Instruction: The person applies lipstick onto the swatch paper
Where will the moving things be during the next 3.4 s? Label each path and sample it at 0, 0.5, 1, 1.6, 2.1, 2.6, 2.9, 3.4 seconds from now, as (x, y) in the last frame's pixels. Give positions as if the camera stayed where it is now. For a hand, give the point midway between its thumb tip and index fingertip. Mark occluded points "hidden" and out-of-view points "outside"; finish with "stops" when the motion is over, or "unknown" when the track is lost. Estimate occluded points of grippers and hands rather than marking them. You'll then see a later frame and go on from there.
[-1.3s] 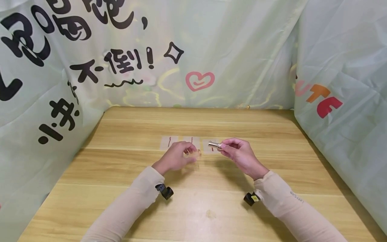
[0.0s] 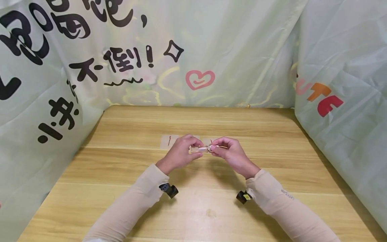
silver lipstick tube: (209, 149) (209, 150) (209, 150) (212, 150) (220, 145) (228, 141) (235, 139) (237, 139)
clear lipstick cap: (198, 149) (199, 150) (200, 151) (204, 149) (212, 143) (221, 138) (228, 137) (230, 138)
left hand: (206, 152) (207, 153) (207, 154) (204, 152) (193, 146) (178, 146) (169, 154) (164, 161)
right hand: (214, 148) (213, 148) (213, 149) (217, 149) (226, 145) (233, 139) (237, 138) (240, 140)

